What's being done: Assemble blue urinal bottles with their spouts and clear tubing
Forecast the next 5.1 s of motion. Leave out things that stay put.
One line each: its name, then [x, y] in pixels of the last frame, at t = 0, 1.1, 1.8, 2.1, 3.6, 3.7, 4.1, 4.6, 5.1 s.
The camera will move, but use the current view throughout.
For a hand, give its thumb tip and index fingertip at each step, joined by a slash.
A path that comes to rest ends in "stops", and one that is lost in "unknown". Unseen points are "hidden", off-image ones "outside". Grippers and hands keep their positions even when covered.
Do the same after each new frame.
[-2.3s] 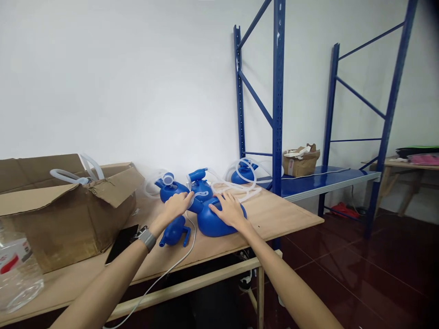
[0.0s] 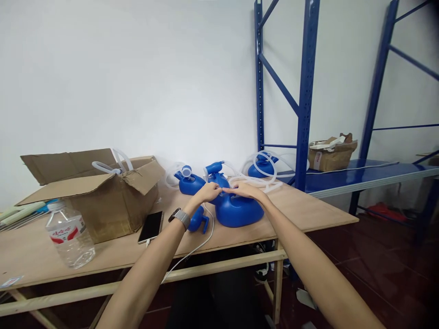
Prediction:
blue urinal bottle: [237, 209] [242, 210] [243, 210] hidden [205, 195] stops
blue spout with white lid: [196, 219] [196, 219] [196, 219] [196, 219] [191, 205] [195, 206] [213, 214] [205, 211] [212, 208]
clear corrugated tubing: [261, 185] [261, 185] [261, 185] [261, 185] [252, 188] [252, 188] [256, 190] [255, 193] [258, 195]
white bottle cap with strap: [218, 190] [215, 191] [212, 186] [174, 189] stops
left hand: [220, 189]/[217, 195] [217, 189]/[214, 192] [219, 186]/[214, 188] [203, 205]/[199, 200] [197, 213]/[176, 191] [202, 215]/[185, 191] [208, 205]/[209, 197] [207, 210]/[196, 199] [203, 200]/[203, 204]

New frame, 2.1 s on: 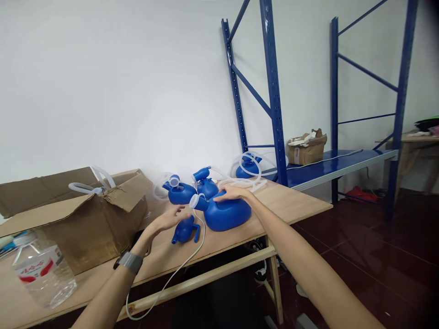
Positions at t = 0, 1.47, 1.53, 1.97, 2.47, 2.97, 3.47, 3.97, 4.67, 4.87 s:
blue spout with white lid: [185, 229] [179, 215] [183, 216] [202, 221] [194, 220] [201, 215] [199, 214] [196, 217] stops
clear corrugated tubing: [246, 185] [240, 190] [240, 189] [242, 191] [243, 194] stops
left hand: [191, 214]/[188, 209] [185, 222]/[164, 203] [191, 224]/[173, 202] [196, 212]/[197, 205] [195, 218]/[184, 209] [191, 208]/[192, 212] [189, 210]/[190, 216] [185, 210]/[185, 210] stops

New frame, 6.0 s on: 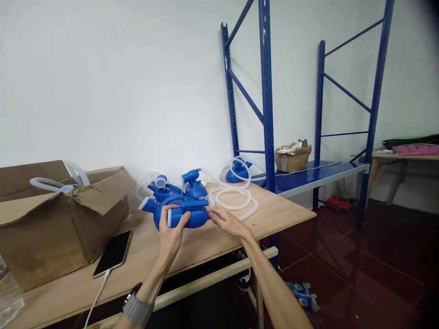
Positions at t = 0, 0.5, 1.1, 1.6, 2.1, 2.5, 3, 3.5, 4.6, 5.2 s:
blue urinal bottle: [170, 204] [170, 204] [170, 204] [170, 204] [170, 204] [170, 204] [159, 215] [167, 213] [161, 217] [161, 217]
blue spout with white lid: [190, 217] [178, 215] [184, 213] [187, 213] [186, 215] [190, 227] [175, 231] [175, 231] [175, 231] [185, 234]
clear corrugated tubing: [233, 200] [231, 198] [231, 198] [231, 199] [232, 200] [235, 200] [239, 201] [223, 199] [222, 202] [228, 205]
white bottle cap with strap: [143, 203] [143, 203] [143, 203] [143, 203] [143, 203] [143, 203] [146, 202] [157, 200] [182, 177] [200, 207]
left hand: [187, 211]/[178, 209] [174, 203]/[164, 204] [174, 202]/[166, 206] [178, 205]/[170, 206] [181, 207]/[173, 207] [191, 225]/[187, 222] [152, 207]/[147, 203] [163, 203]/[159, 199] [184, 169]/[184, 169] [173, 230]/[169, 224]
right hand: [208, 212]/[209, 222] [214, 208]/[218, 214] [212, 207]/[210, 214] [201, 213]/[201, 222] [200, 212]/[200, 216] [215, 212]/[222, 222] [206, 202]/[208, 195] [186, 185]/[188, 181] [180, 195]/[179, 191] [203, 201]/[197, 197]

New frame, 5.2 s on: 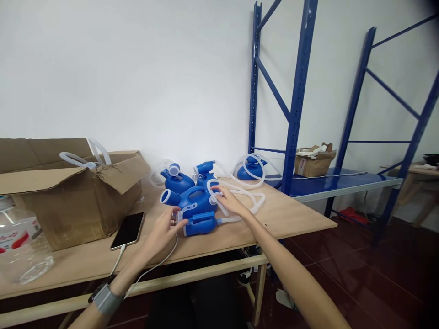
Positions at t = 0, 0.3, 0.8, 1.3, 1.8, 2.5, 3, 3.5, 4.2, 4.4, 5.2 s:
blue spout with white lid: [200, 223] [199, 225] [201, 225] [200, 227] [200, 228] [196, 228] [193, 226] [193, 226] [194, 229] [194, 230] [201, 231]
clear corrugated tubing: [241, 201] [240, 202] [233, 197] [233, 198] [233, 198] [237, 195] [226, 193] [222, 193] [222, 194] [222, 194] [226, 191]
white bottle cap with strap: [212, 199] [209, 215] [208, 212] [209, 212] [209, 212] [204, 212] [204, 211] [201, 215] [200, 219] [201, 219] [198, 197]
left hand: [186, 217]/[181, 211] [191, 229]/[185, 220] [194, 234]/[185, 219] [188, 213]/[192, 220] [194, 220]/[194, 226] [193, 220]/[193, 223] [192, 222]/[192, 227] [195, 222]/[194, 230] [195, 220]/[194, 226] [195, 219]/[194, 223] [197, 205]/[191, 187]
right hand: [216, 194]/[210, 189] [210, 221]/[206, 208] [210, 223]/[204, 205] [212, 214]/[204, 205] [212, 213]/[204, 206] [192, 235]/[199, 207] [193, 231]/[200, 208] [196, 228]/[195, 211] [198, 228]/[195, 214] [198, 228]/[196, 214] [194, 194]/[191, 191]

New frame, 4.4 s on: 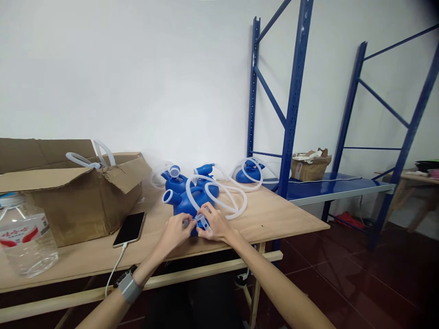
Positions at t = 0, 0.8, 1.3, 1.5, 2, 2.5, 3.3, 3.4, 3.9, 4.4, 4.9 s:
blue urinal bottle: [191, 202] [191, 202] [191, 202] [187, 206] [192, 204] [191, 203] [199, 202] stops
clear corrugated tubing: [221, 196] [225, 193] [193, 178] [175, 176] [169, 181] [182, 186] [200, 183] [204, 183] [211, 183] stops
white bottle cap with strap: [201, 219] [199, 198] [188, 195] [167, 183] [150, 183] [168, 191] [176, 188] [176, 186] [178, 188] stops
left hand: [195, 219]/[194, 224] [198, 206]/[192, 189] [188, 200]/[184, 177] [172, 187]/[169, 177] [152, 183]/[148, 184] [174, 191]/[169, 194] [182, 189]/[178, 194] [184, 184]/[178, 186] [189, 187]/[187, 188] stops
right hand: [198, 228]/[196, 214] [194, 196]/[192, 193] [190, 206]/[183, 187] [191, 213]/[188, 189] [202, 202]/[206, 192] [193, 203]/[202, 184] [202, 204]/[212, 180] [203, 205]/[210, 181] [202, 192]/[209, 183] [191, 187]/[194, 187] [191, 188]/[195, 187]

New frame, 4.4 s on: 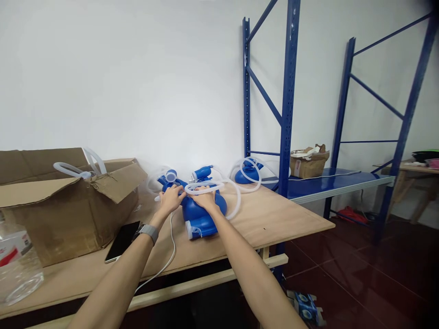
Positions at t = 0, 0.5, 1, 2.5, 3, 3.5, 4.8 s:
blue urinal bottle: [198, 207] [199, 208] hidden hidden [220, 213] hidden [241, 224]
blue spout with white lid: [202, 228] [202, 228] [202, 228] [181, 213] [177, 183] [205, 190] [230, 193]
clear corrugated tubing: [210, 188] [210, 188] [209, 186] [206, 190] [220, 190] [231, 193] [260, 198]
white bottle cap with strap: [174, 195] [174, 196] [174, 195] hidden [190, 195] hidden hidden
left hand: [185, 191]/[184, 194] [184, 191]/[184, 194] [185, 192]/[184, 195] [177, 220]/[176, 205] [170, 195]/[184, 189] [206, 206]/[214, 206] [190, 226]/[204, 213]

